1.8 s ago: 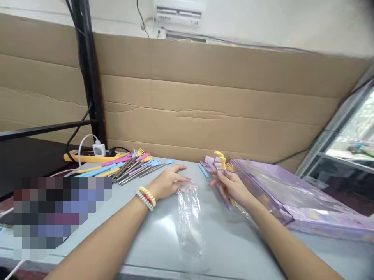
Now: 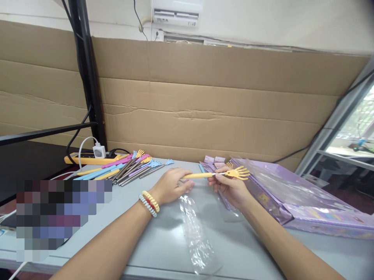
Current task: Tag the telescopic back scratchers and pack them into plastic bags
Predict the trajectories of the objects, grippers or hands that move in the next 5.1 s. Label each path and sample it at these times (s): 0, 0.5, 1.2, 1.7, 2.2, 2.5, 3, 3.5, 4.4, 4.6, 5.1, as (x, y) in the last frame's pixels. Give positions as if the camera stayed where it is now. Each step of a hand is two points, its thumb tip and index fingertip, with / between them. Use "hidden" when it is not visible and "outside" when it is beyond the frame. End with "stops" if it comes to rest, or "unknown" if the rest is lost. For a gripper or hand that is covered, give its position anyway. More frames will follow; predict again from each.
yellow telescopic back scratcher: (217, 175) (210, 175) (207, 169) (211, 163) (211, 164) (217, 164) (216, 164) (212, 163) (202, 177) (211, 164) (209, 162)
yellow handle sleeve: (198, 176) (192, 176) hidden hidden hidden hidden hidden hidden (162, 185) hidden hidden
left hand: (193, 182)/(194, 177) (190, 177)/(191, 179) (183, 172)/(177, 177) (151, 156)/(146, 169) (148, 157)/(145, 168) (141, 155)/(137, 166) (135, 153)/(134, 159) (150, 154)/(146, 163) (202, 181)/(194, 184) (178, 165)/(171, 172) (131, 149)/(131, 158)
right hand: (216, 176)/(216, 173) (216, 169)/(207, 172) (244, 156)/(230, 164) (285, 154)/(275, 164) (284, 154)/(274, 164) (320, 160)/(304, 170) (322, 163)/(314, 171) (288, 153)/(288, 159) (213, 167)/(211, 169) (254, 153)/(251, 154) (310, 166)/(319, 165)

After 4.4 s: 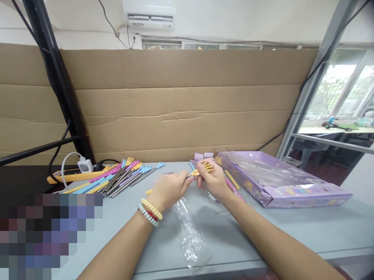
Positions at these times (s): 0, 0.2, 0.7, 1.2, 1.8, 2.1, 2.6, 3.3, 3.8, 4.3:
yellow telescopic back scratcher: (190, 176) (197, 162) (195, 160) (194, 161) (188, 179) (188, 176) (184, 164) (244, 150) (205, 167) (204, 173)
yellow handle sleeve: (153, 191) hidden hidden hidden (152, 197) (157, 192) (174, 173) (168, 172) (164, 171) (119, 159)
left hand: (191, 180)/(184, 184) (166, 168)/(161, 176) (118, 159)/(119, 168) (118, 157)/(120, 166) (189, 180)/(178, 182) (187, 179)/(184, 176) (176, 173)/(178, 176) (167, 171)/(166, 180) (167, 171)/(170, 173) (123, 160)/(122, 160)
right hand: (198, 165)/(197, 167) (233, 146)/(232, 148) (282, 151)/(288, 149) (275, 150)/(278, 150) (199, 168)/(199, 166) (195, 170)/(192, 174) (176, 166)/(176, 171) (244, 141)/(244, 150) (206, 152)/(204, 162) (201, 163)/(196, 166)

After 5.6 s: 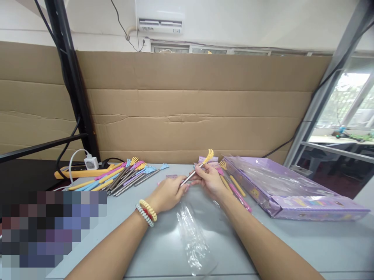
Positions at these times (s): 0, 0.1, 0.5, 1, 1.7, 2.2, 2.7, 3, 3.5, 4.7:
yellow telescopic back scratcher: (196, 170) (195, 169) (193, 173) (188, 173) (139, 170) (138, 171) hidden hidden hidden hidden
clear plastic bag: (193, 236) (193, 236) (193, 236) (193, 236) (193, 236) (193, 236) (193, 236) (193, 231) (185, 220) (167, 237)
purple paper tag: (176, 188) (176, 188) (176, 188) (176, 188) (176, 188) (176, 188) (176, 188) (176, 188) (172, 164) (178, 183)
left hand: (187, 184)/(187, 185) (182, 181)/(183, 185) (175, 180)/(179, 179) (171, 179)/(174, 175) (131, 171)/(129, 173) (131, 174)/(129, 173) (172, 187)/(171, 179) (176, 194)/(174, 182) (172, 175)/(170, 169) (180, 190)/(180, 185)
right hand: (197, 166)/(196, 167) (201, 163)/(200, 165) (202, 169)/(203, 165) (195, 168)/(196, 166) (195, 169)/(196, 168) (190, 175)/(190, 179) (185, 187)/(195, 193) (182, 192)/(193, 196) (182, 193)/(184, 194) (182, 186)/(181, 183)

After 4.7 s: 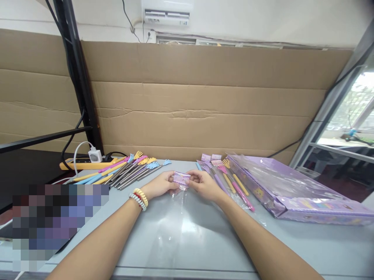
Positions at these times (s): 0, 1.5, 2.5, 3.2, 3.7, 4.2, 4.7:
clear plastic bag: (171, 232) (173, 231) (154, 233) (159, 233) (165, 230) (185, 229) (190, 229)
purple paper tag: (181, 179) (182, 182) (185, 182) (202, 164) (198, 167) (193, 167) (192, 169)
left hand: (183, 186)/(183, 182) (180, 183)/(183, 175) (184, 184)/(185, 177) (173, 179)/(177, 172) (176, 177)/(178, 166) (186, 181)/(186, 172) (186, 180)/(185, 177)
right hand: (185, 182)/(184, 179) (187, 182)/(186, 180) (188, 179)/(191, 182) (205, 162)/(206, 167) (197, 165)/(197, 164) (185, 182)/(188, 162) (186, 179)/(187, 166)

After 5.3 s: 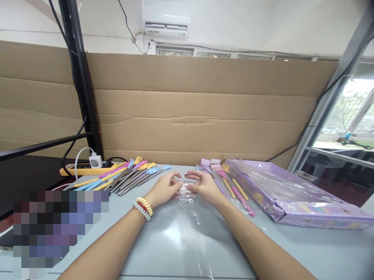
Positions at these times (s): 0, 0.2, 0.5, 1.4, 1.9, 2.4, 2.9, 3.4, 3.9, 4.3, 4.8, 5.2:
clear plastic bag: (194, 235) (195, 236) (195, 235) (204, 234) (207, 233) (210, 234) stops
purple paper tag: (191, 176) (190, 176) (190, 177) (182, 181) (180, 178) (180, 179) (177, 176) (176, 179) stops
left hand: (184, 183)/(182, 179) (182, 180)/(179, 175) (181, 181)/(180, 177) (180, 181)/(182, 184) (179, 177)/(177, 183) (177, 177)/(176, 182) (177, 176)/(176, 179) (177, 177)/(174, 183) (179, 177)/(177, 182) (174, 182)/(176, 183) (178, 181)/(179, 185) (179, 180)/(180, 183)
right hand: (186, 188)/(186, 174) (186, 189)/(185, 174) (186, 189)/(186, 175) (187, 189)/(184, 179) (187, 186)/(186, 178) (188, 188)/(182, 173) (188, 189)/(180, 178) (188, 191)/(179, 176) (190, 192)/(179, 183) (190, 190)/(181, 175) (190, 192)/(179, 179) (190, 191)/(180, 179)

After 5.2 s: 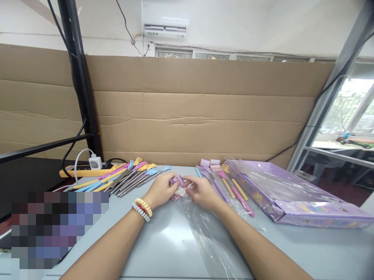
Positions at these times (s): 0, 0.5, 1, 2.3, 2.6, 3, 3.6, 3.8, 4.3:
clear plastic bag: (210, 236) (210, 236) (210, 237) (207, 237) (208, 236) (191, 234) (195, 236) (200, 237) (210, 235)
purple paper tag: (178, 180) (176, 180) (181, 186) (181, 188) (180, 181) (181, 179) (189, 173) (189, 177) (186, 181)
left hand: (179, 181)/(180, 184) (178, 182)/(172, 188) (174, 190)/(170, 193) (190, 197)/(177, 192) (189, 190)/(181, 179) (188, 187)/(180, 183) (175, 184)/(177, 184) (175, 185)/(177, 185) (177, 185)/(179, 189)
right hand: (190, 191)/(180, 180) (189, 190)/(180, 180) (190, 192)/(180, 181) (185, 192)/(182, 192) (189, 183)/(188, 184) (186, 182)/(188, 182) (193, 173)/(195, 173) (193, 173)/(193, 172) (188, 180)/(192, 180)

